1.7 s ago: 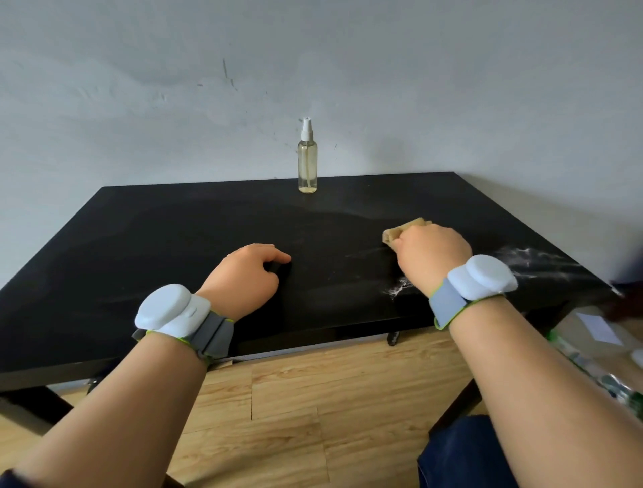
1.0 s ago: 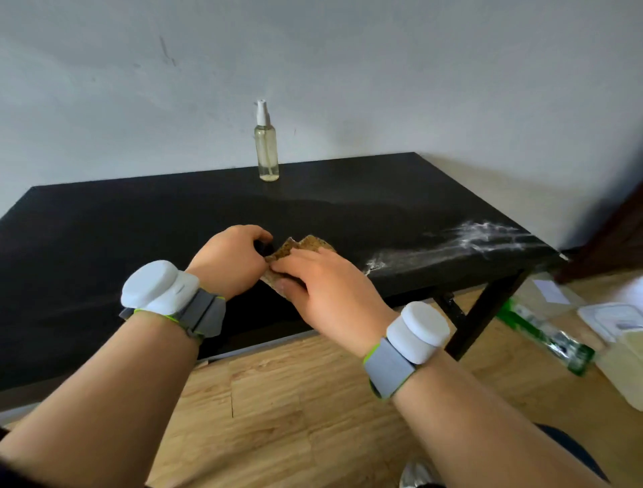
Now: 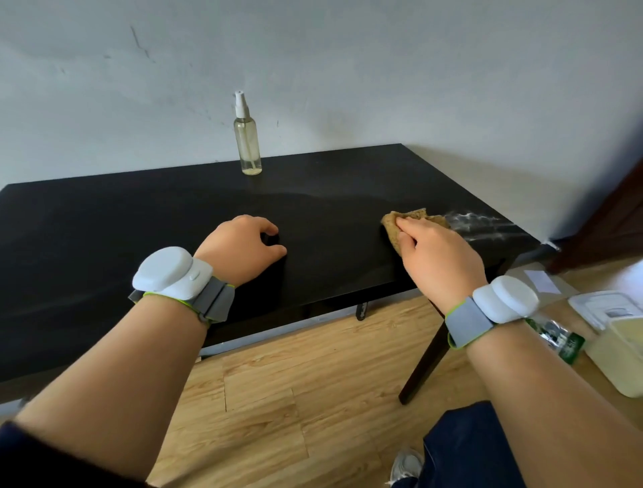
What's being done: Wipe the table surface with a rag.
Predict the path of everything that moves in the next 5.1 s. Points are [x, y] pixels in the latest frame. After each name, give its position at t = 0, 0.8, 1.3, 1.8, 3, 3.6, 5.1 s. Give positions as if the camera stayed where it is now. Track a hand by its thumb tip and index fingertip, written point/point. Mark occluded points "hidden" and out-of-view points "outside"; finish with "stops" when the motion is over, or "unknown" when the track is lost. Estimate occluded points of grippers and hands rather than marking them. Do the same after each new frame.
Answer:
brown rag: [410, 227] [399, 251] [408, 240] [310, 215] [251, 187] [381, 181] [351, 233]
left hand: [285, 242]/[277, 223] [287, 240]/[279, 226] [290, 246]/[285, 225] [288, 243]/[289, 225] [238, 247]/[242, 233] [239, 248]/[237, 232] [268, 242]/[276, 221]
right hand: [404, 228]/[396, 217] [401, 265]/[382, 248] [401, 254]/[383, 234] [312, 223]/[291, 211] [256, 188]/[255, 175] [386, 191]/[386, 183] [352, 245]/[341, 219]

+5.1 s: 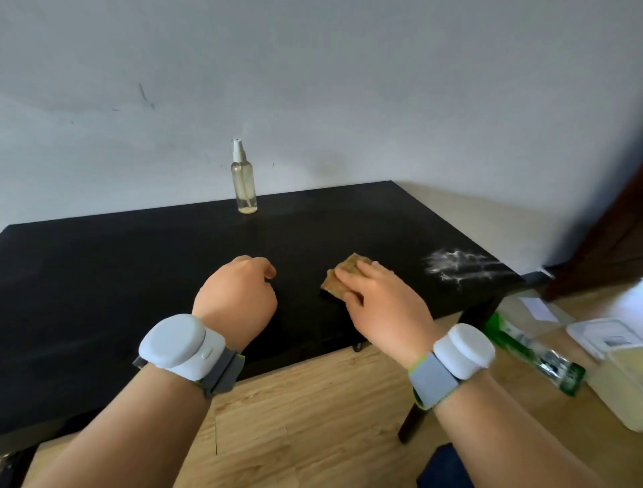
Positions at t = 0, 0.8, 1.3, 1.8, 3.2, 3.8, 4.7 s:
brown rag: [346, 276] [412, 253] [447, 249] [499, 257] [537, 278] [487, 303] [490, 308]
left hand: [265, 285]/[273, 263] [362, 279]/[353, 260] stops
right hand: [346, 288]/[335, 261] [412, 261]/[401, 242] [453, 256]/[441, 243] [511, 263]/[498, 247] [541, 285]/[537, 269] [490, 303]/[496, 287] [494, 307]/[501, 290]

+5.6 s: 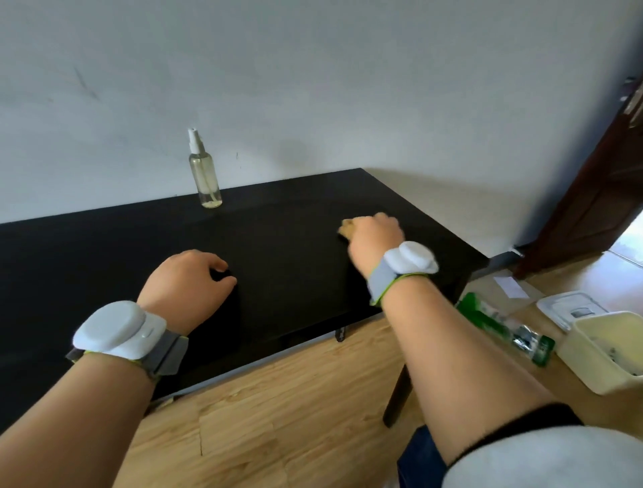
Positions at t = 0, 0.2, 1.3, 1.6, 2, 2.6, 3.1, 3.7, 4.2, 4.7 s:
brown rag: [349, 229] [297, 235] [404, 249] [481, 242] [304, 243] [324, 227] [422, 226] [316, 214] [175, 243] [117, 233]
left hand: [233, 272]/[228, 259] [236, 269]/[229, 259] [236, 268]/[228, 261] [236, 269]/[228, 260] [235, 269]/[228, 259] [212, 265]/[228, 256] [221, 265]/[229, 257] [255, 229]/[250, 216] [152, 211]/[167, 215] [95, 208]/[105, 210]
right hand: [355, 227]/[356, 223] [310, 236]/[302, 227] [413, 251]/[403, 232] [486, 257]/[479, 238] [320, 250]/[294, 239] [332, 238]/[315, 234] [430, 229]/[415, 222] [318, 200]/[322, 177] [171, 228]/[176, 220] [136, 239]/[152, 221]

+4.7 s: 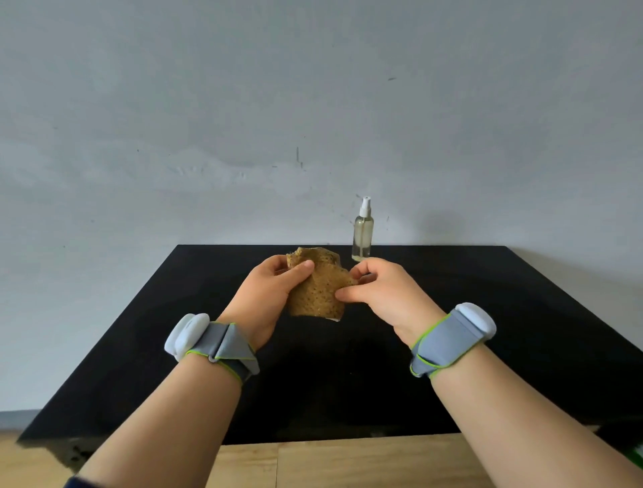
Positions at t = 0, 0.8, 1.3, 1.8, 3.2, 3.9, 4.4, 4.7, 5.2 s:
brown rag: [318, 285] [338, 303] [343, 349] [330, 336] [327, 392] [359, 421] [311, 377] [345, 408] [331, 265]
left hand: [312, 264]/[310, 263] [337, 315]/[339, 294] [344, 356]/[333, 332] [331, 345]/[313, 313] [271, 330]/[280, 316] [274, 332]/[281, 316] [264, 323]/[278, 310] [279, 311]/[284, 305] [317, 272]/[312, 265]
right hand: [333, 294]/[343, 280] [349, 290]/[356, 289] [351, 349]/[338, 316] [350, 347]/[327, 336] [342, 386]/[306, 375] [378, 402]/[331, 394] [329, 363]/[293, 356] [364, 408]/[329, 392] [335, 270]/[337, 244]

